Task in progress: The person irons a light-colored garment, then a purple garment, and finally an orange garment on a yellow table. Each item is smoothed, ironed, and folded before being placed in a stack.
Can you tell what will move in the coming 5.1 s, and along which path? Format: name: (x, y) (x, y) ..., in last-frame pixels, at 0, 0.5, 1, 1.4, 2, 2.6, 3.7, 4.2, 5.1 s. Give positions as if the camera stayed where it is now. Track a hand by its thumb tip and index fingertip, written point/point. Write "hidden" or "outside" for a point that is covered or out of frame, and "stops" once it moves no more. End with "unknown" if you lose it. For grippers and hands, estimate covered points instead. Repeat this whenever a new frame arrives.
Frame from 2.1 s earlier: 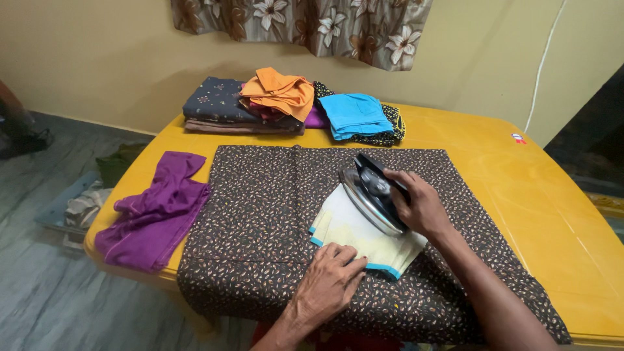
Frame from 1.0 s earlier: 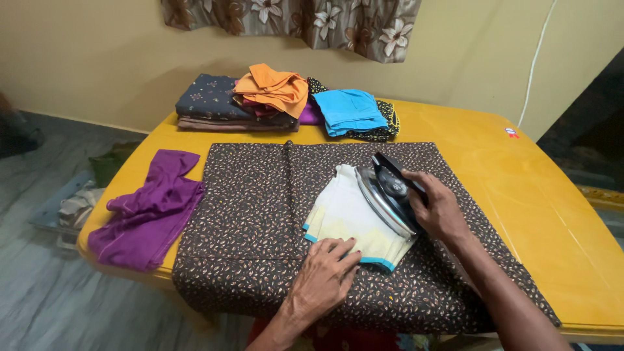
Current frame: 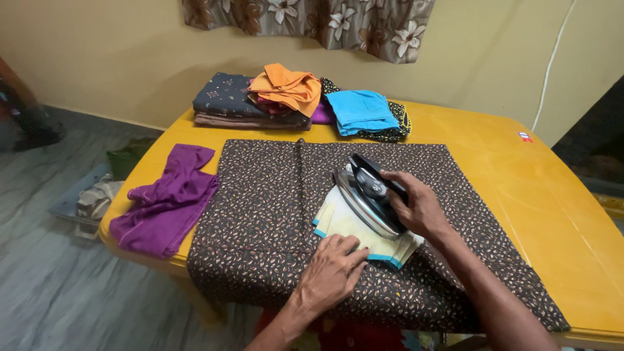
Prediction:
black and silver iron: (371, 196) (403, 240) (352, 216) (412, 240) (371, 186) (418, 229) (454, 203) stops
cream garment with blue trim: (357, 228) (357, 228) (357, 228) (357, 228) (357, 228) (357, 228) (357, 228) (384, 217) (391, 191)
left hand: (364, 266)/(366, 253) (366, 266)/(361, 257) (367, 267)/(359, 265) (364, 267)/(358, 263) (361, 266)/(358, 260) (362, 265)/(358, 261) outside (389, 285)/(406, 235) (376, 205)/(384, 194)
right hand: (390, 193)/(383, 174) (433, 234)/(420, 216) (371, 211)/(359, 194) (443, 239)/(433, 216) (389, 181)/(383, 163) (439, 229)/(432, 207) (472, 202)/(477, 181) (473, 199)/(479, 179) (469, 200)/(473, 180)

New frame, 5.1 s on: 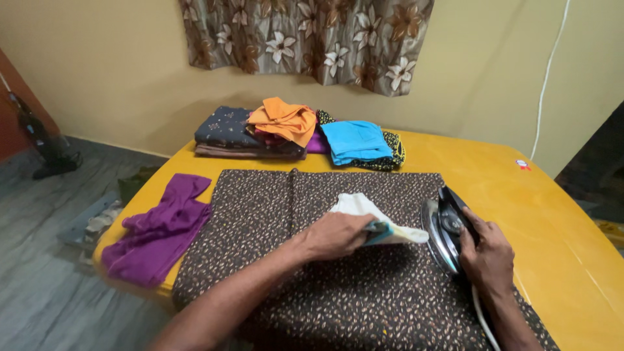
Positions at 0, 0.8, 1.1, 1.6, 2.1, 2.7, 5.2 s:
black and silver iron: (447, 230) (394, 155) (374, 160) (379, 223) (422, 244) (497, 227) (578, 327)
cream garment with blue trim: (375, 219) (361, 135) (355, 136) stops
purple blouse: (160, 232) (160, 232) (160, 232) (160, 232) (160, 232) (179, 225) (237, 244)
left hand: (365, 234)/(374, 222) (339, 126)/(340, 122) (334, 133)/(334, 129) (328, 172)/(328, 170) (183, 201)/(159, 191) (198, 212)/(173, 185) (251, 214)/(267, 187)
right hand: (463, 229)/(467, 208) (460, 231)/(465, 208) (459, 232)/(463, 210) (463, 229)/(468, 213) (482, 228)/(486, 214) (521, 234)/(536, 218) unknown

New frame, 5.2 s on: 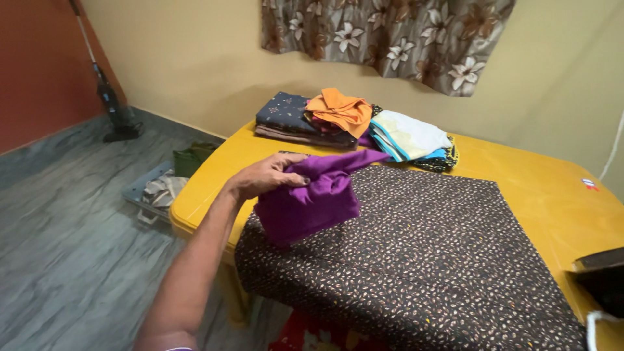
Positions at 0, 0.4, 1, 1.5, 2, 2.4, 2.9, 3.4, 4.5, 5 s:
purple blouse: (310, 198) (385, 226) (426, 222) (444, 196) (489, 157) (457, 161) (398, 151) (368, 185) (482, 141) (417, 209)
left hand: (304, 184)/(320, 163) (362, 202)/(389, 192) (416, 203)/(425, 172) (411, 159)/(395, 126) (415, 197)/(411, 187) (351, 137)/(357, 119) (317, 119)/(317, 105) (398, 147)/(397, 109) (436, 63)/(447, 59) (335, 174)/(349, 168)

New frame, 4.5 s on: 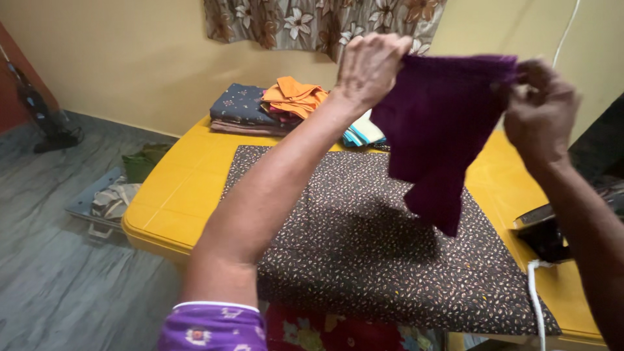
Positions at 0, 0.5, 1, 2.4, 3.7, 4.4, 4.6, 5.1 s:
purple blouse: (441, 127) (385, 200) (359, 206) (347, 214) (350, 213) (352, 209) (353, 209) (349, 215)
left hand: (392, 51)/(402, 47) (304, 168)/(317, 161) (275, 193)/(284, 191) (345, 179)/(349, 175) (356, 182)/(366, 177) (354, 180)/(355, 175) (347, 184)/(348, 175) (357, 192)/(362, 182)
right hand: (508, 81)/(501, 75) (360, 212)/(358, 219) (323, 248)/(319, 238) (382, 180)/(369, 162) (378, 180)/(374, 165) (391, 169)/(387, 166) (389, 169)/(387, 164) (376, 202)/(370, 192)

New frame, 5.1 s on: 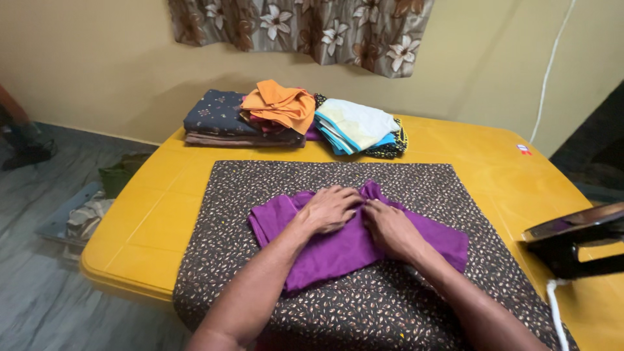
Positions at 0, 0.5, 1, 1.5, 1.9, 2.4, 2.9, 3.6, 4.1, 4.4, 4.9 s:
black and silver iron: (575, 244) (575, 244) (580, 224) (421, 225) (419, 241) (428, 225) (415, 238) (403, 245) (458, 226) (417, 233) (385, 217)
left hand: (354, 210)/(360, 197) (378, 250)/(387, 224) (343, 287)/(348, 259) (334, 275)/(338, 267) (362, 190)/(363, 179) (367, 186)/(367, 182) (367, 186)/(366, 181) (365, 183)/(363, 178) (356, 185)/(357, 180) (321, 282)/(324, 266) (314, 295)/(319, 280)
right hand: (376, 219)/(370, 208) (603, 284)/(622, 282) (592, 239)/(600, 233) (442, 217)/(451, 211) (425, 225)/(423, 201) (441, 207)/(443, 187) (430, 222)/(425, 197) (425, 228)/(414, 204) (471, 211)/(470, 191) (439, 221)/(431, 197) (395, 199)/(388, 181)

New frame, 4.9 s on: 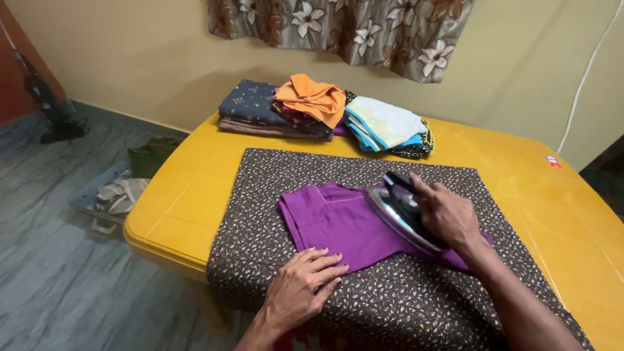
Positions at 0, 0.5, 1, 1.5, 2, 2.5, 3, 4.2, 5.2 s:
black and silver iron: (407, 214) (350, 226) (342, 201) (328, 235) (437, 225) (376, 246) (480, 235) (368, 219) (381, 223)
right hand: (420, 196)/(414, 178) (371, 211)/(361, 186) (352, 186)/(347, 168) (343, 221)/(335, 191) (454, 210)/(448, 188) (394, 234)/(389, 206) (498, 221)/(494, 198) (388, 205)/(378, 181) (401, 210)/(388, 183)

